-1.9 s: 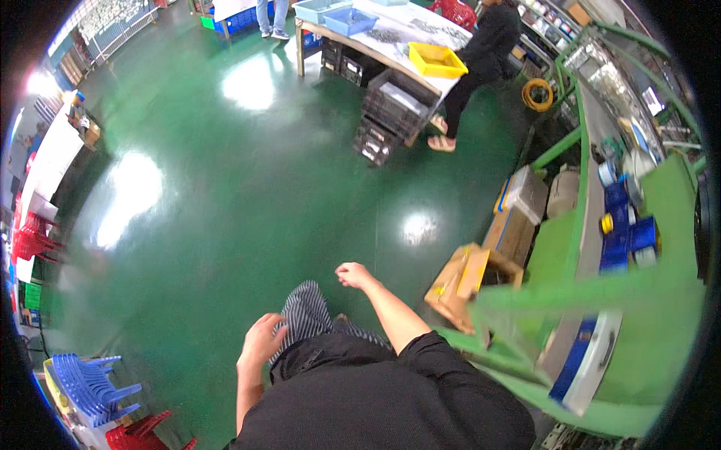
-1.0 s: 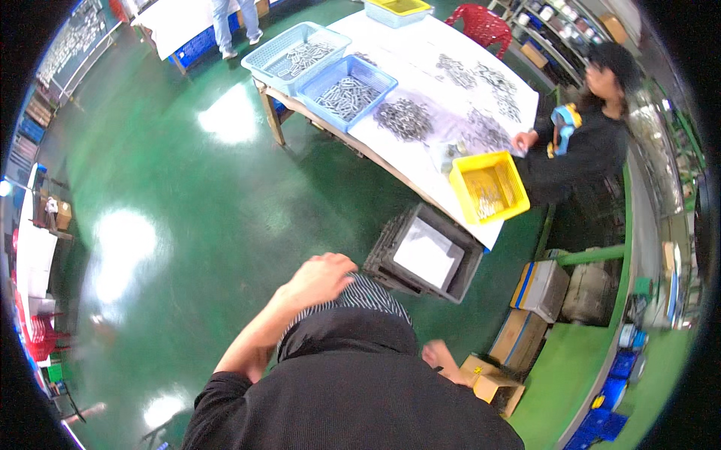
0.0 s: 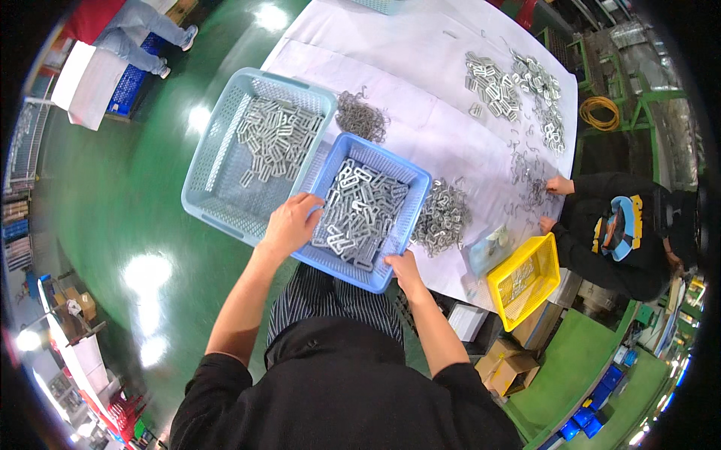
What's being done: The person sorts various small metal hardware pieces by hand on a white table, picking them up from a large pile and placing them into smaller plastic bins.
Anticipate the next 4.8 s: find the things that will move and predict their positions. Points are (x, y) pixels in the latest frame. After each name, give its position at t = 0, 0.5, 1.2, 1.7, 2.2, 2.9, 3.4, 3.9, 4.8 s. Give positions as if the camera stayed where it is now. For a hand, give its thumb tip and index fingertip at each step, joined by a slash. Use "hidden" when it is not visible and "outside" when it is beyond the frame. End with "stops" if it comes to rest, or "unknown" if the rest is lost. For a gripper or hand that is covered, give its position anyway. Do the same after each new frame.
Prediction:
blue plastic basket of metal buckles: (363, 211) (423, 133) (325, 46) stops
bunch of thin dark wire hooks: (359, 117) (359, 117) (359, 117) (361, 118) (368, 152) (361, 153) (364, 164) (469, 310) (460, 323)
left hand: (317, 213)/(318, 205) (307, 153)/(309, 141) (309, 193)/(302, 170) (296, 181)/(296, 159) (358, 161)/(362, 148) (356, 150)/(358, 142) (365, 148)/(367, 141) (481, 312)/(490, 294) (433, 255)/(442, 249)
right hand: (385, 261)/(384, 253) (458, 193)/(457, 187) (348, 70)/(350, 75) (333, 112)/(340, 96) (347, 181)/(359, 157) (354, 164)/(368, 151) (376, 159)/(374, 147) (484, 324)/(492, 312) (477, 283)/(482, 276)

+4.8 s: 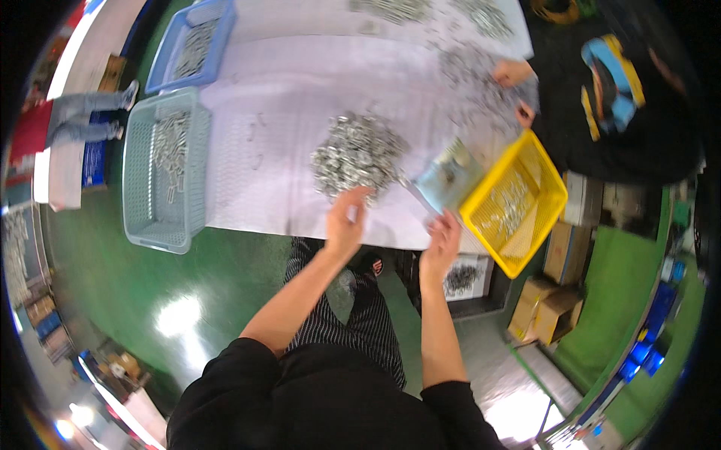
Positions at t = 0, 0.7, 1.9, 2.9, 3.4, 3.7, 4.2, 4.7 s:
tangled pile of silver clips and hooks: (358, 156) (358, 156) (358, 156) (358, 156) (358, 156) (359, 146) (329, 107) (348, 91)
few loose wire hooks: (256, 157) (256, 131) (244, 177) hidden hidden hidden hidden hidden
left hand: (361, 205)/(368, 193) (248, 89)/(242, 90) (242, 171)/(247, 169) (461, 299)/(462, 273) (322, 153)/(316, 143) (343, 143)/(342, 140) (287, 116)/(289, 112) (331, 135)/(325, 114)
right hand: (438, 224)/(444, 213) (275, 141)/(279, 140) (273, 179)/(276, 175) (473, 302)/(487, 297) (365, 180)/(408, 168) (348, 167)/(376, 144) (342, 103)/(348, 93) (361, 69)/(370, 61)

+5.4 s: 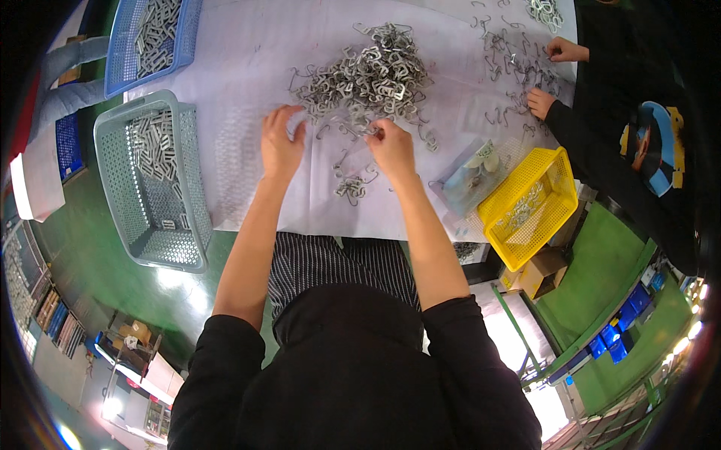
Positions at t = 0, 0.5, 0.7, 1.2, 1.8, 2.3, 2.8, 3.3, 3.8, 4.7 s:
handful of flat silver clips: hidden hidden (268, 125) (287, 121) (290, 118) (257, 128) (276, 144) (281, 125) (267, 144) (261, 163)
handful of flat silver clips: hidden hidden (364, 127) (375, 133) (349, 126) (376, 143) (334, 121) (307, 88) (335, 103) (370, 126)
left hand: (302, 125)/(296, 107) (303, 122)/(301, 117) (263, 118)/(270, 116) (286, 120)/(291, 116) (302, 118)/(290, 112) (255, 122)/(260, 117) (291, 145)/(286, 143) (291, 124)/(279, 120) (275, 139)/(272, 143) (260, 141)/(274, 144)
right hand: (368, 138)/(374, 128) (355, 126)/(366, 118) (364, 125)/(374, 124) (377, 130)/(382, 132) (338, 128)/(347, 129) (376, 135)/(373, 140) (323, 130)/(329, 127) (303, 94)/(311, 85) (333, 105)/(340, 102) (369, 112)/(366, 110)

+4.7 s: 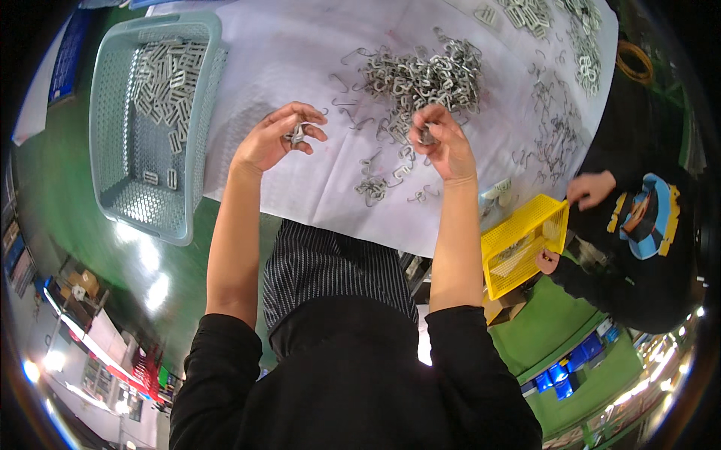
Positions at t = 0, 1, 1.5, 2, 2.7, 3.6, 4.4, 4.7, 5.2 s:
handful of flat silver clips: (296, 134) (340, 129) (353, 121) (362, 121) (340, 112) (378, 138) (362, 155) (369, 178) (336, 139)
handful of flat silver clips: (427, 134) (430, 196) (464, 170) (456, 173) (461, 177) (436, 201) (431, 209) (447, 224) (415, 175)
left hand: (305, 110)/(316, 118) (355, 140)/(350, 138) (367, 141)/(364, 138) (370, 122)/(371, 122) (362, 118)/(353, 111) (391, 150)/(383, 139) (384, 143)/(386, 145) (376, 180)/(366, 173) (355, 147)/(346, 146)
right hand: (433, 121)/(428, 117) (434, 181)/(431, 179) (461, 161)/(459, 166) (444, 166)/(454, 169) (446, 170)/(459, 173) (430, 195)/(432, 196) (416, 206)/(423, 205) (445, 220)/(439, 212) (399, 172)/(402, 168)

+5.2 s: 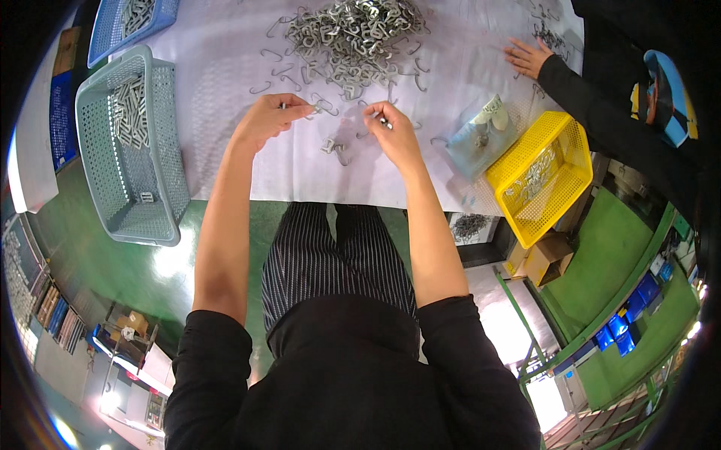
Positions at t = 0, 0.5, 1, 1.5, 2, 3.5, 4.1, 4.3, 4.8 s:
handful of flat silver clips: (286, 108) (267, 137) (299, 133) (326, 145) (285, 88) (170, 46) outside stops
handful of flat silver clips: (382, 119) (349, 145) (397, 151) (387, 146) (311, 63) hidden hidden hidden hidden
left hand: (306, 110)/(300, 112) (271, 127)/(278, 132) (317, 131)/(312, 128) (334, 153)/(330, 147) (267, 62)/(285, 71) (144, 30)/(149, 28) outside outside (334, 90)/(335, 69)
right hand: (362, 120)/(367, 117) (344, 152)/(351, 142) (386, 140)/(386, 141) (392, 114)/(380, 133) (306, 36)/(303, 48) unknown

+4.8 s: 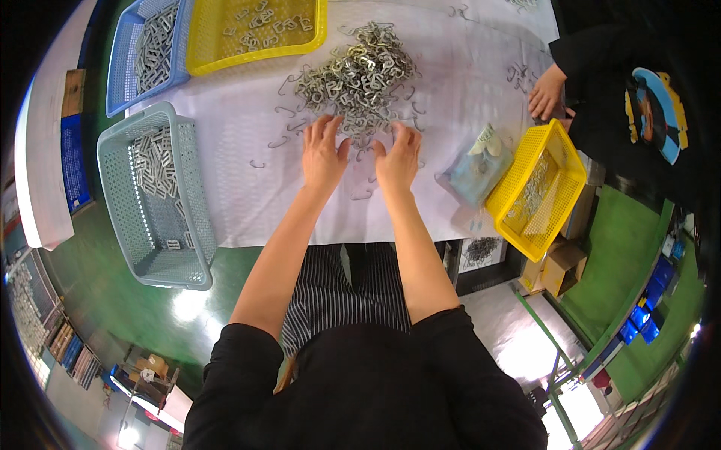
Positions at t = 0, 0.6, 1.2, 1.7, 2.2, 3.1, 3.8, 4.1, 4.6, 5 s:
small bunch of flat silver clips: hidden (324, 149) (319, 145) (331, 146) (330, 150) (350, 134) (320, 142) (340, 148) (330, 138) (341, 161)
small bunch of flat silver clips: hidden hidden hidden (389, 123) (420, 115) (404, 134) (409, 157) (427, 169) (411, 166) (401, 161)
left hand: (344, 140)/(343, 121) (319, 149)/(325, 149) (332, 139)/(332, 134) (332, 153)/(333, 138) (335, 144)/(337, 135) (361, 134)/(354, 125) (323, 138)/(330, 130) (356, 152)/(348, 143) (349, 142)/(341, 140) (349, 165)/(339, 158)
right hand: (382, 141)/(391, 128) (391, 155)/(395, 143) (398, 149)/(399, 134) (389, 127)/(391, 119) (404, 113)/(410, 109) (405, 137)/(410, 128) (400, 160)/(407, 160) (415, 166)/(419, 164) (399, 165)/(404, 168) (385, 162)/(387, 158)

